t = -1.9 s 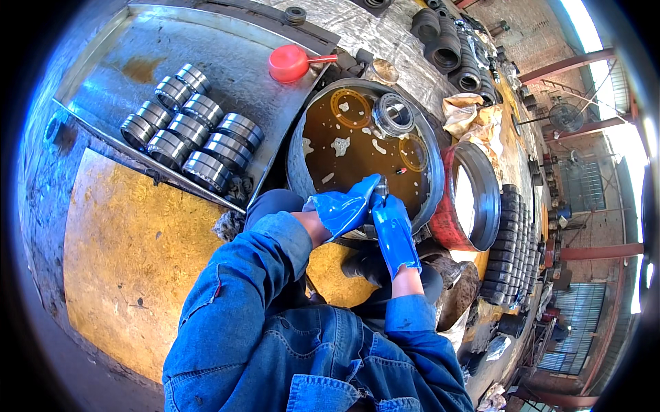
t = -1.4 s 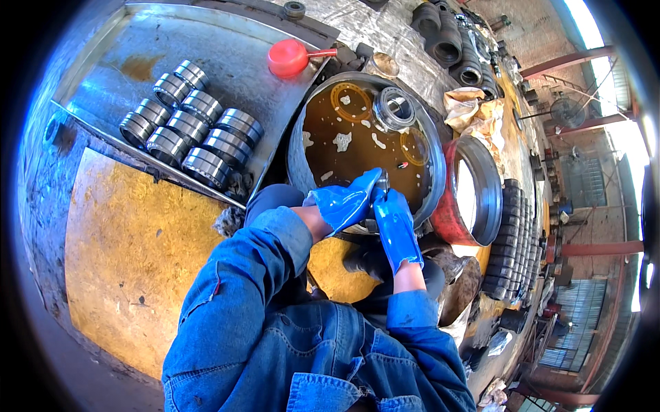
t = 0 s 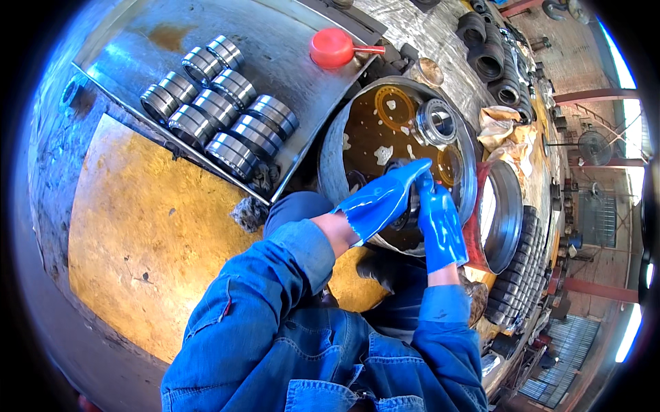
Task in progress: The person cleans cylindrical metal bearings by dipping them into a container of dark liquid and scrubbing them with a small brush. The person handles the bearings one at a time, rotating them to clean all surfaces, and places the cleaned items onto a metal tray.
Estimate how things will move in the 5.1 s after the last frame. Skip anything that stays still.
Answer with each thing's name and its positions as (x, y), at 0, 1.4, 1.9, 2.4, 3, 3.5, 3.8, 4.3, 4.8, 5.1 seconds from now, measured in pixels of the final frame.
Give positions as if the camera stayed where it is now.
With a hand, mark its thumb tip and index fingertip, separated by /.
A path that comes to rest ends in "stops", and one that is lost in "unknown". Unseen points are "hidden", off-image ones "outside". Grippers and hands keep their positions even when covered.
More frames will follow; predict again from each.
steel roller bearing: (415, 198) (296, 107) (251, 76) stops
steel roller bearing: (396, 107) (396, 107) (396, 107) (396, 107) (396, 107) (371, 134) (384, 165) (381, 188) (390, 187) (378, 184)
left hand: (421, 163)/(432, 170) (298, 138)/(293, 131) (419, 188)/(416, 192) (378, 125)/(371, 125) (375, 130)/(361, 127) (360, 126)/(369, 135) (377, 137)/(385, 147) (398, 184)/(384, 182) (386, 191)/(373, 167) (382, 191)/(368, 164)
right hand: (422, 172)/(417, 187) (303, 80)/(309, 86) (426, 201)/(403, 187) (382, 166)/(388, 160) (376, 125)/(375, 122) (369, 140)/(368, 140) (383, 162)/(376, 167) (354, 191)/(353, 185) (385, 196)/(377, 184) (346, 189)/(340, 183)

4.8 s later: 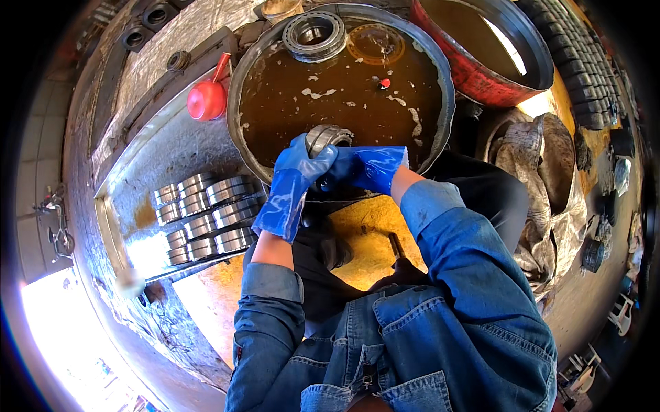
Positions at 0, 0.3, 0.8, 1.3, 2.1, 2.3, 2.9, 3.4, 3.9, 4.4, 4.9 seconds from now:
steel roller bearing: (328, 147) (330, 148) (329, 148) (331, 148) (331, 146) (333, 146) (332, 147) (336, 146) (337, 145) (339, 144) (346, 141)
right hand: (331, 160)/(319, 156) (321, 174)/(313, 174) (339, 180)/(338, 179) (329, 167)/(319, 164) (332, 166)/(326, 167) (317, 163)/(313, 160) (327, 166)/(318, 161) (329, 173)/(322, 160) (325, 174)/(318, 162) (327, 163)/(318, 157) (329, 173)/(323, 169)

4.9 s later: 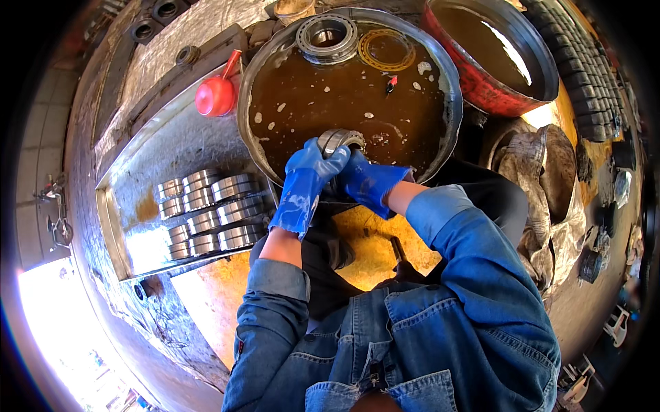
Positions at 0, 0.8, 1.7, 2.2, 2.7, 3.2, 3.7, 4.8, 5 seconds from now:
steel roller bearing: (341, 148) (325, 155) (335, 151) (331, 152) (332, 151) (334, 151) (334, 152) (328, 159) (331, 163)
right hand: (325, 179)/(319, 175) (327, 178)/(326, 180) (318, 177)/(311, 171) (325, 179)/(319, 171) (328, 177)/(321, 172) (325, 176)/(317, 174) (322, 171)/(314, 165) (329, 184)/(325, 168) (360, 180)/(353, 165)

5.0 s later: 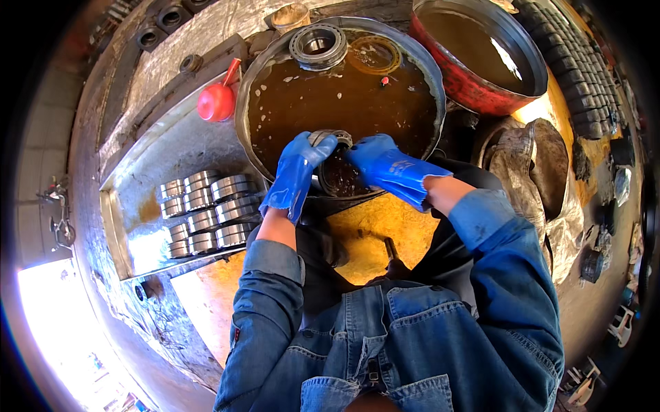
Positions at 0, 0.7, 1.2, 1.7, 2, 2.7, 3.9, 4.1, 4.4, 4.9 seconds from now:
steel roller bearing: (332, 159) (313, 160) (325, 158) (320, 156) (320, 156) (325, 156) (323, 157) (320, 157) (318, 162) (322, 156)
left hand: (330, 140)/(311, 140) (325, 147)/(297, 144) (326, 150)/(323, 142) (328, 154)/(325, 150) (325, 151)/(327, 151) (321, 157)/(290, 137) (309, 165)/(288, 145) stops
right hand: (359, 176)/(353, 161) (367, 165)/(362, 160) (364, 164)/(365, 159) (334, 165)/(338, 162) (337, 162)/(339, 162) (346, 157)/(357, 150) (332, 184)/(353, 171) (328, 181)/(350, 167) (311, 144)/(321, 139) (321, 176)/(349, 159)

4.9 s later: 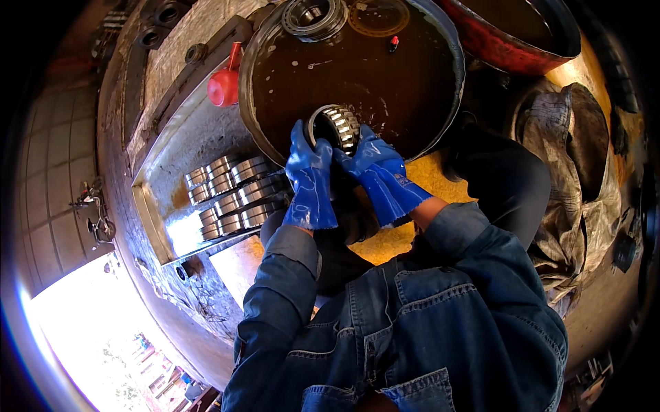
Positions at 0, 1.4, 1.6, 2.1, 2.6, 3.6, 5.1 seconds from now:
steel roller bearing: (334, 132) (335, 131) (332, 132) (331, 129) (336, 131) (349, 127) (345, 129)
right hand: (334, 153)/(366, 131) (335, 154)/(365, 137) (334, 147)/(360, 130) (324, 139)/(347, 125) (336, 147)/(367, 128) (335, 126)/(341, 113) (325, 124)/(324, 118)

